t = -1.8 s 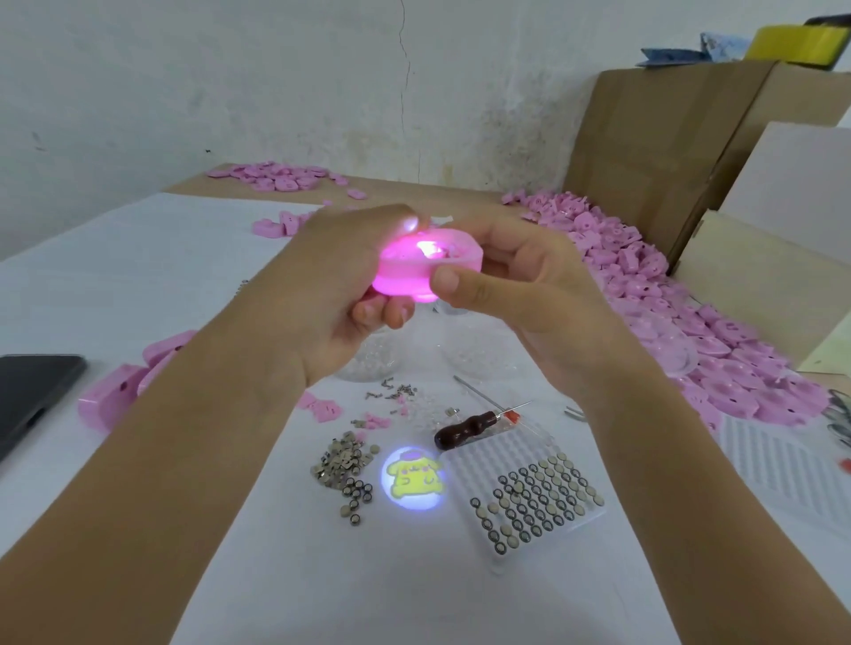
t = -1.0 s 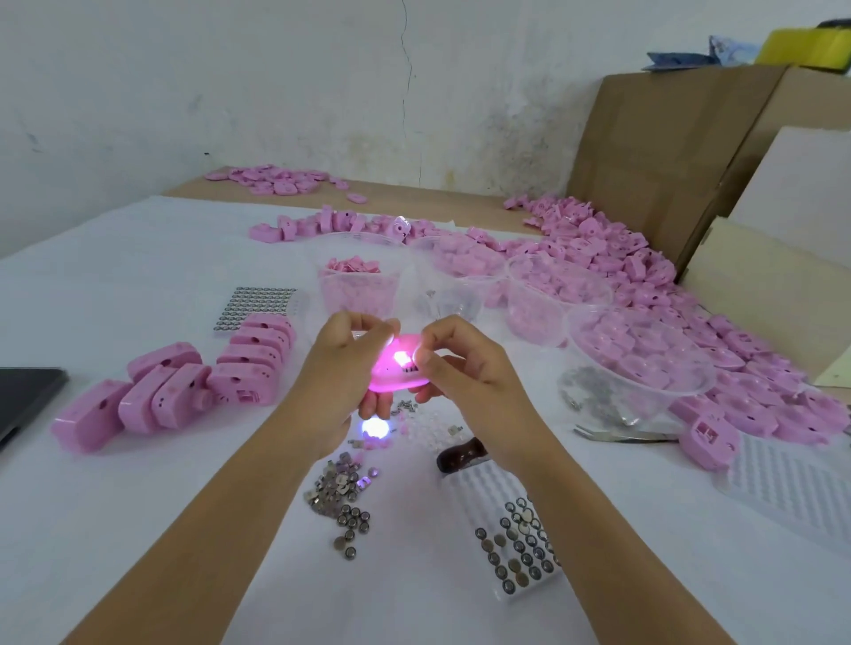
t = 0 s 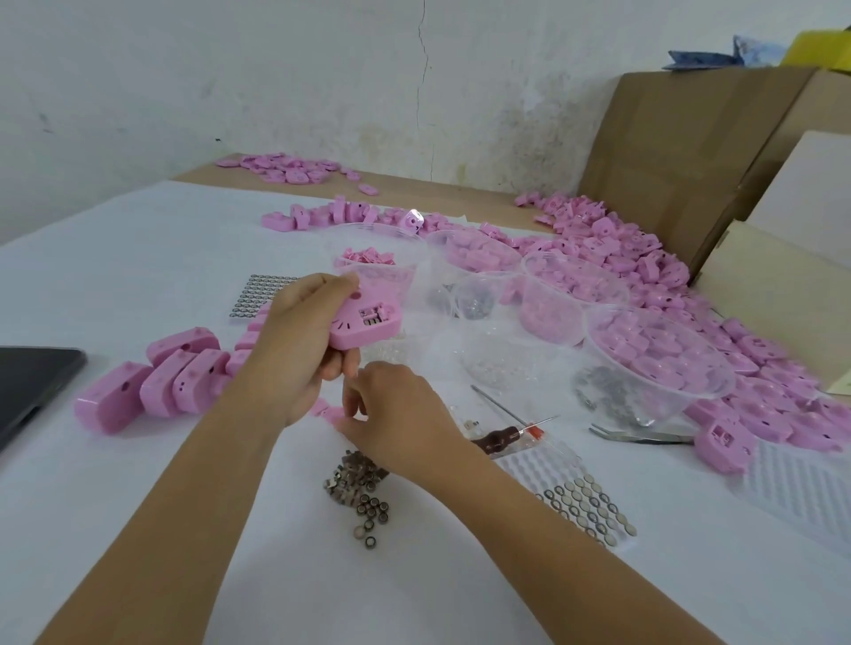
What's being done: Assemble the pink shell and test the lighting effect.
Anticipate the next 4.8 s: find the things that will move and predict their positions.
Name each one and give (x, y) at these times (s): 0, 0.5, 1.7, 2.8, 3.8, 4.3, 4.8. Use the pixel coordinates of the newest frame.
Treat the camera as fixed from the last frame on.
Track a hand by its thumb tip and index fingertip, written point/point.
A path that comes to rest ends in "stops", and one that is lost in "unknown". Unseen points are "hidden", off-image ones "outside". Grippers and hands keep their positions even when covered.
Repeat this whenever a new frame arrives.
pink projector toy shell: (364, 318) (398, 324) (444, 350) (403, 331) (434, 369) stops
small pink battery cover: (332, 414) (467, 340) (473, 346) hidden (456, 359) stops
left hand: (353, 278)/(351, 303) (378, 284)/(383, 311) (477, 367)/(444, 331) (428, 327)/(403, 305) (457, 366)/(456, 343) stops
right hand: (326, 402)/(351, 406) (477, 347)/(453, 341) (464, 351)/(469, 343) (408, 399)/(397, 403) (480, 342)/(474, 346) (477, 347)/(474, 350) (479, 347)/(475, 338)

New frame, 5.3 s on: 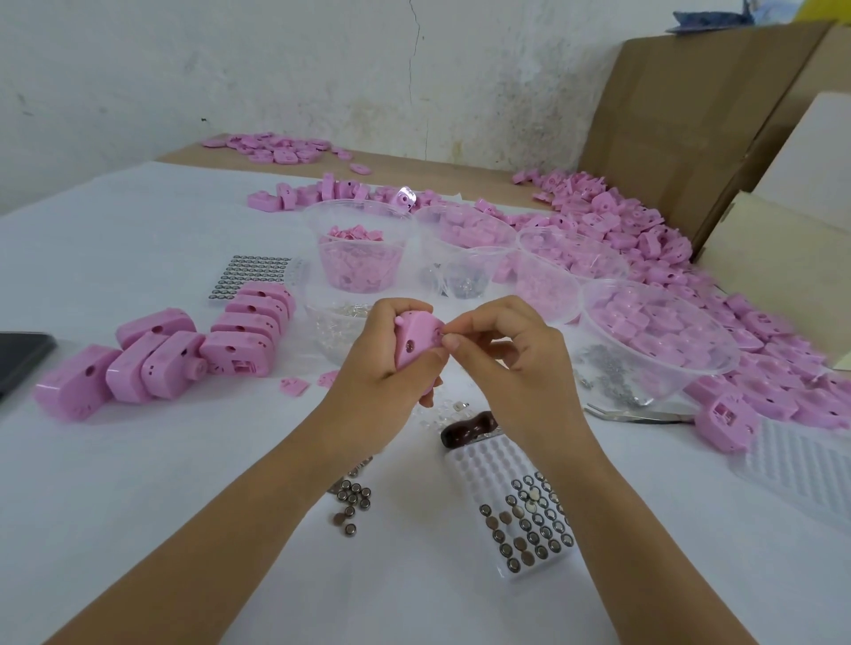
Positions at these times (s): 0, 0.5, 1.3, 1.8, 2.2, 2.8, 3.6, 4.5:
pink projector toy shell: (418, 339) (420, 345) (401, 343) (379, 330) (371, 327) (376, 329) stops
screwdriver with clear and red handle: (477, 377) (477, 377) (477, 377) (524, 381) (549, 300) (526, 308) (518, 312) (519, 310)
awl with dark brown handle: (468, 430) (468, 430) (468, 430) (471, 419) (415, 394) stops
left hand: (450, 341)/(441, 310) (451, 348)/(445, 319) (437, 337)/(433, 324) (420, 319)/(408, 300) (406, 315)/(392, 297) (410, 320)/(396, 299) stops
right hand: (439, 337)/(438, 333) (441, 343)/(441, 338) (512, 367)/(501, 370) (522, 380)/(507, 371) (538, 298)/(551, 296) (521, 309)/(531, 306) (512, 317)/(522, 309) (514, 315)/(523, 309)

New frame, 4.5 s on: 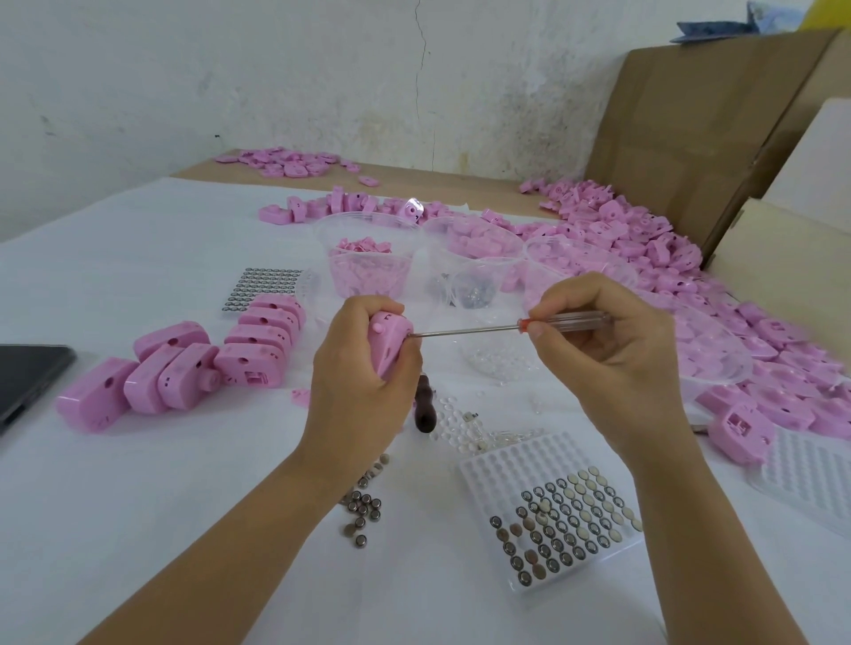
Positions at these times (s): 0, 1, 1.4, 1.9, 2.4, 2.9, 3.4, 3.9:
pink projector toy shell: (387, 342) (355, 325) (353, 324) (356, 326) (352, 323) (353, 323) (338, 312) (342, 313)
screwdriver with clear and red handle: (525, 324) (491, 327) (487, 330) (490, 333) (487, 338) (486, 354) (466, 351) (462, 370)
left hand: (417, 334)/(406, 311) (383, 319)/(365, 296) (378, 318)/(362, 295) (383, 320)/(365, 293) (380, 316)/(372, 296) (382, 319)/(371, 291) (365, 304)/(361, 280) (372, 303)/(361, 281)
right hand: (522, 326)/(530, 320) (495, 322)/(496, 328) (492, 331)/(489, 333) (494, 335)/(494, 335) (480, 348)/(481, 341) (491, 334)/(473, 388) (464, 331)/(445, 376) (452, 348)/(426, 357)

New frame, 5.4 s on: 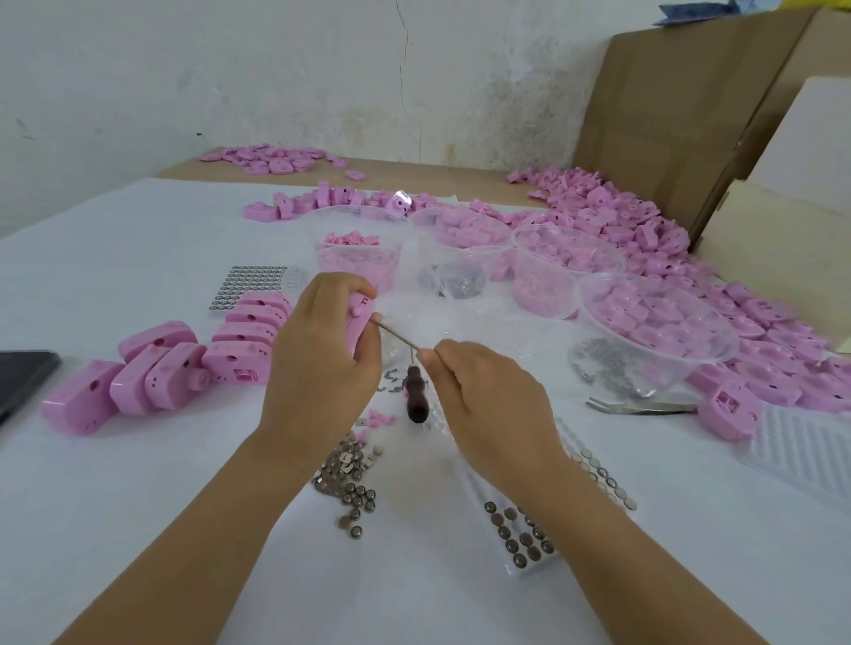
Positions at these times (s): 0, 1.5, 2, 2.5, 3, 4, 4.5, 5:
pink projector toy shell: (359, 321) (367, 325) (377, 337) (379, 340) (368, 326) (409, 355) (417, 351) (408, 366)
screwdriver with clear and red handle: (416, 348) (414, 352) (421, 358) (427, 365) (505, 333) (437, 377) (442, 370) (424, 400)
left hand: (362, 318)/(365, 297) (373, 317)/(371, 294) (391, 333)/(387, 311) (394, 322)/(390, 306) (407, 320)/(368, 282) (428, 270)/(428, 333) (393, 234)/(421, 323) (411, 258)/(417, 346)
right hand: (418, 348)/(448, 397) (414, 346)/(445, 408) (421, 347)/(441, 431) (427, 356)/(495, 414) (480, 293)/(488, 355) (392, 372)/(448, 393) (420, 343)/(454, 385) (405, 352)/(444, 397)

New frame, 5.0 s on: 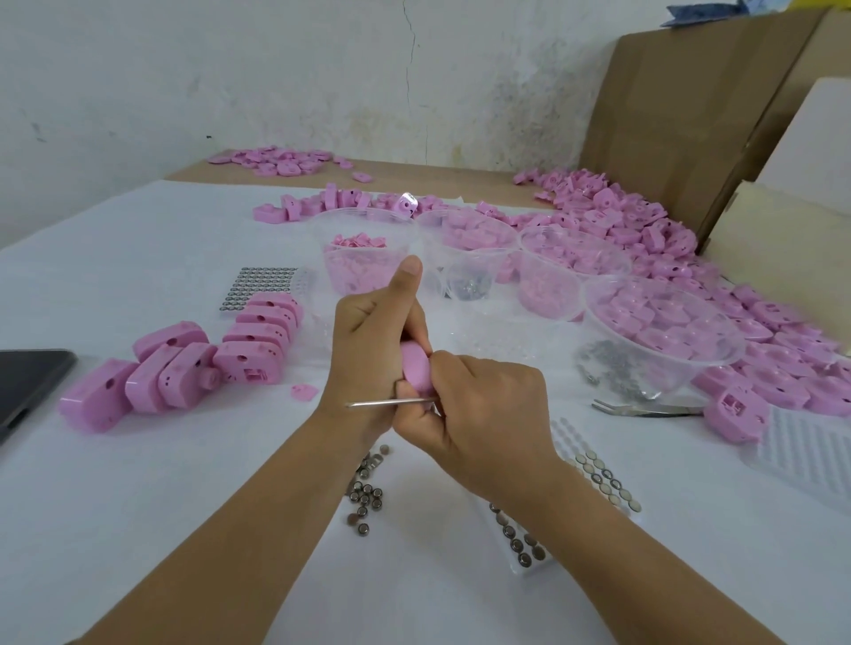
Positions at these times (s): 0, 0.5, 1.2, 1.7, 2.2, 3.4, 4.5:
pink projector toy shell: (415, 367) (402, 352) (401, 354) (427, 364) (427, 397) (458, 285) (433, 321)
screwdriver with clear and red handle: (431, 400) (437, 376) (438, 375) (497, 362) (479, 390) (552, 252) (521, 324)
left hand: (418, 261)/(424, 347) (344, 251)/(396, 318) (345, 234)/(395, 319) (410, 283)/(405, 313) (414, 307)/(408, 333) (507, 238)/(488, 267) (419, 272)/(421, 294)
right hand: (413, 353)/(450, 397) (396, 382)/(444, 390) (398, 377)/(441, 404) (435, 366)/(426, 333) (429, 413)/(430, 390) (446, 320)/(440, 248) (413, 341)/(454, 313)

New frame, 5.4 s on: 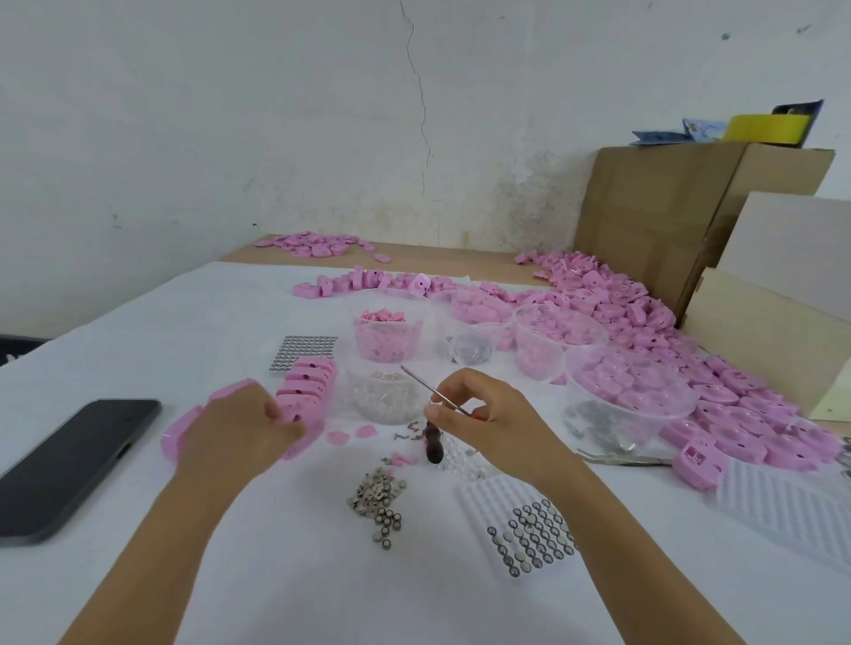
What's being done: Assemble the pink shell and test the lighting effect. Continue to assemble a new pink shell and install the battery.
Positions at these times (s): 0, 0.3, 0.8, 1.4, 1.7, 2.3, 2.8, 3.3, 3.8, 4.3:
pink projector toy shell: (300, 417) (261, 428) (256, 432) (251, 438) stops
pink projector toy shell: (300, 411) (300, 411) (306, 410) (343, 366) (429, 384) (420, 366) stops
screwdriver with clear and red handle: (464, 414) (456, 412) (453, 404) (465, 415) (487, 430) (458, 427) (503, 423) stops
left hand: (296, 414)/(269, 432) (248, 425)/(242, 433) (278, 427)/(285, 404) (355, 350)/(336, 352) (444, 384)/(438, 370) (429, 360)/(416, 343) (424, 361)/(410, 344) (432, 368)/(413, 348) (428, 371)/(418, 354) (427, 378)/(413, 348)
right hand: (423, 406)/(434, 410) (423, 408)/(433, 417) (422, 399)/(430, 414) (445, 414)/(436, 420) (472, 429)/(454, 425) (442, 425)/(434, 418) (436, 433)/(432, 436) (396, 480)/(388, 475) (406, 473)/(393, 467) (391, 486)/(390, 484)

